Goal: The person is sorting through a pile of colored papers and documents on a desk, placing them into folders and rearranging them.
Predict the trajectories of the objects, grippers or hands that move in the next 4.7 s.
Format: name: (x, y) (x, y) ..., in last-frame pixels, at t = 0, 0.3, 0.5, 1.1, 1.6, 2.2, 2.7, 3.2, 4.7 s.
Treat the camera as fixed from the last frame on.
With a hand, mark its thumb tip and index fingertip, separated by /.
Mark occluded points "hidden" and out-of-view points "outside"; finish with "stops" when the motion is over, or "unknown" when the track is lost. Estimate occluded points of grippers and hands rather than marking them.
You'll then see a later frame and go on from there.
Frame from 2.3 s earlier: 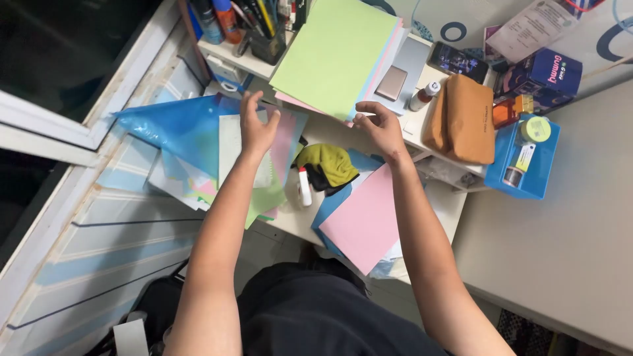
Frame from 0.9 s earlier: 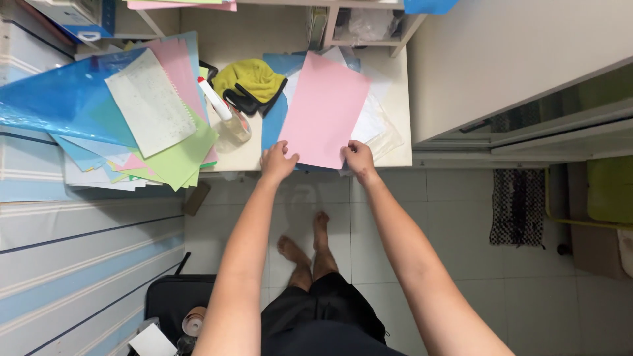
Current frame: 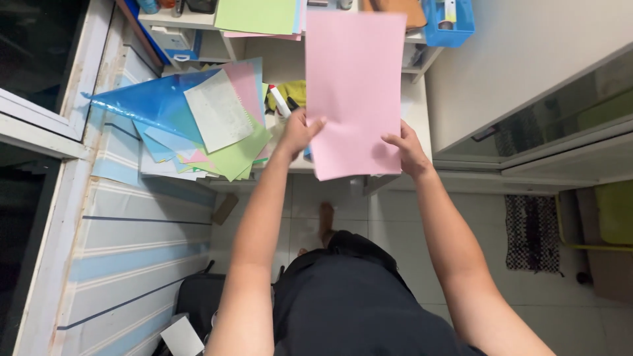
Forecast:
pink paper sheet: (354, 94) (306, 22) outside outside outside stops
white paper in clear plastic sleeve: (373, 135) (373, 135) (373, 135) (373, 135) (373, 135) (373, 135) (373, 135) (385, 105) (297, 34)
left hand: (329, 119)/(324, 116) (281, 72)/(275, 68) (270, 57)/(268, 56) (250, 6)/(225, 0) (251, 63)/(250, 58) (330, 147)/(331, 145) (346, 160)/(348, 148) (370, 145)/(363, 127) (271, 74)/(256, 65)
right hand: (379, 138)/(379, 117) (348, 87)/(347, 81) (332, 45)/(331, 40) (300, 18)/(301, 11) (331, 71)/(331, 65) (383, 148)/(384, 140) (391, 137)/(398, 127) (391, 131)/(392, 132) (328, 49)/(330, 39)

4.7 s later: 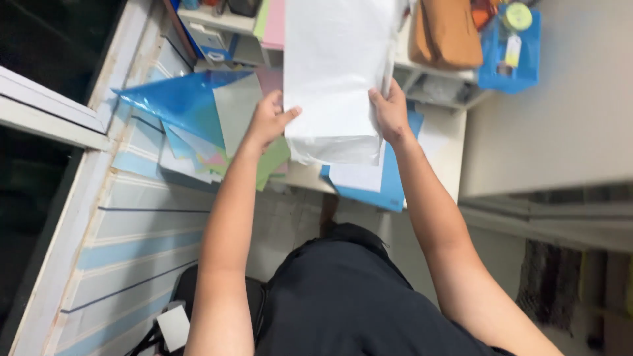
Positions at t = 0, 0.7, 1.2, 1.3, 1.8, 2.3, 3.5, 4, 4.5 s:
white paper in clear plastic sleeve: (338, 74) outside (320, 67) stops
blue paper folder: (388, 178) (388, 178) (388, 178) (388, 178) (376, 152) (380, 164) (413, 211) (422, 202) (399, 184)
left hand: (304, 107)/(289, 92) (289, 11)/outside (338, 124)/(337, 105) (340, 160)/(341, 143) (344, 201)/(337, 182) (352, 219)/(344, 191) (391, 226)/(387, 207) (415, 268)/(425, 256) (387, 201)/(351, 160)
right hand: (369, 88)/(374, 76) (341, 9)/outside (370, 108)/(376, 91) (375, 144)/(383, 129) (389, 203)/(403, 202) (404, 184)/(408, 176) (468, 251)/(472, 236) (407, 231)/(411, 201) (442, 190)/(439, 179)

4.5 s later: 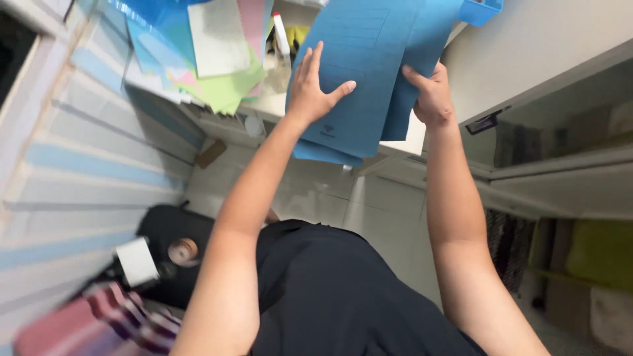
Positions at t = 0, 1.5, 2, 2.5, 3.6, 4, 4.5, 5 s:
blue paper folder: (366, 74) (350, 39) (334, 41) (315, 36) (124, 234) (198, 134) (289, 59) (310, 50)
left hand: (352, 84)/(320, 43) (307, 53)/(317, 44) (289, 52)/(294, 38) (249, 62)/(229, 35) (120, 260)/(113, 249) (139, 171)/(95, 158) (202, 13)/(176, 20) (248, 14)/(237, 1)
right hand: (404, 67)/(403, 58) (376, 6)/outside outside outside (86, 245)/(49, 231) (227, 100)/(226, 73) (344, 33)/(349, 31) (353, 24)/(359, 27)

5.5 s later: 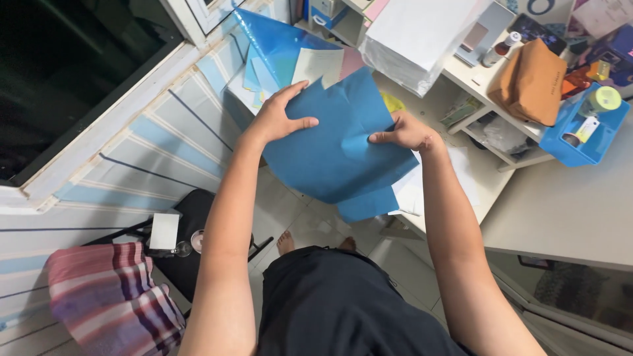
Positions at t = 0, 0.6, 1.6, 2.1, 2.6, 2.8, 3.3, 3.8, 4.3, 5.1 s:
blue paper folder: (338, 140) (312, 133) (308, 142) (304, 149) (307, 115) (317, 100) (283, 90) (289, 90) (298, 99) (328, 151)
left hand: (319, 122)/(307, 81) (287, 114)/(283, 97) (272, 116)/(273, 112) (270, 111)/(270, 106) (241, 82)/(243, 59) (279, 122)/(279, 103) (244, 87)/(240, 69) (250, 96)/(249, 86) (214, 93)/(218, 81) (281, 120)/(280, 92)
right hand: (365, 141)/(367, 135) (344, 131)/(342, 124) (361, 100)/(371, 80) (339, 128)/(348, 89) (356, 124)/(357, 115) (352, 110)/(362, 106) (346, 167)/(350, 132) (317, 128)/(322, 122) (357, 139)/(367, 125) (381, 152)/(381, 136)

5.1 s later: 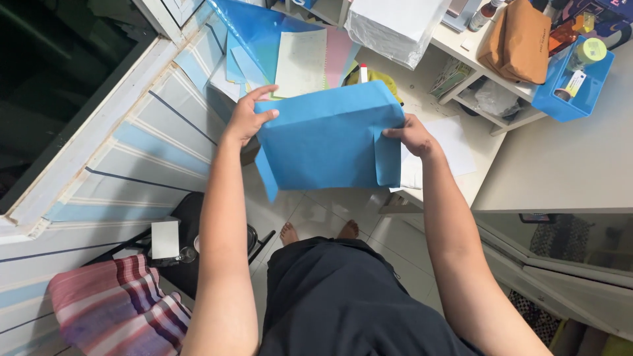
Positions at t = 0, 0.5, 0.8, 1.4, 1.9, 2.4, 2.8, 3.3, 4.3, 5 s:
blue paper folder: (328, 138) (348, 138) (350, 131) (348, 143) (343, 148) (344, 137) (358, 124) (438, 135) (483, 145) (483, 145)
handwritten white sheet: (377, 150) (377, 150) (377, 150) (377, 150) (377, 150) (377, 150) (377, 150) (377, 150) (377, 150) (400, 114)
blank white sheet: (453, 144) (453, 144) (453, 144) (453, 144) (453, 144) (453, 144) (453, 144) (453, 144) (453, 144) (418, 133)
folded white tissue: (409, 176) (409, 176) (409, 176) (409, 176) (409, 176) (409, 176) (409, 176) (409, 176) (409, 176) (403, 153)
left hand: (277, 112)/(273, 84) (264, 112)/(284, 99) (284, 120)/(294, 92) (296, 125)/(290, 92) (286, 127)/(281, 87) (279, 104)/(273, 91) (316, 100)/(319, 73) (410, 131)/(411, 113) (404, 183)/(434, 156) (391, 150)/(406, 148)
right hand: (381, 133)/(379, 117) (404, 129)/(407, 114) (406, 128)/(411, 112) (403, 126)/(413, 88) (402, 121)/(406, 107) (424, 94)/(412, 81) (415, 126)/(428, 111) (462, 182)/(480, 182) (410, 190)/(430, 167) (418, 184)/(435, 168)

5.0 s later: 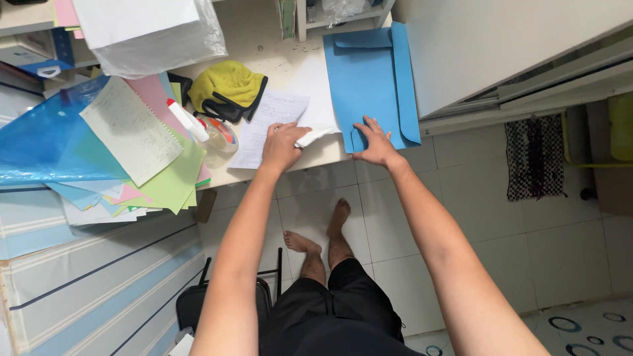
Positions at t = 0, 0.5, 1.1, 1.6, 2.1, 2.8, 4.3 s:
handwritten white sheet: (265, 127) (228, 150) (267, 146) stops
blank white sheet: (315, 91) (286, 122) (286, 99) (339, 99) (359, 91) (301, 115) outside
folded white tissue: (313, 136) (273, 118) (267, 106) (348, 138) (292, 81) stops
left hand: (298, 145)/(310, 131) (267, 123)/(272, 109) (261, 122)/(256, 110) (350, 146)/(350, 140) (294, 82)/(267, 93) (309, 153)/(294, 130) (116, 25)/(113, 29)
right hand: (350, 157)/(353, 125) (336, 156)/(343, 122) (340, 123)/(340, 112) (352, 111)/(351, 110) (376, 108)/(377, 105) (318, 139)/(308, 125) outside

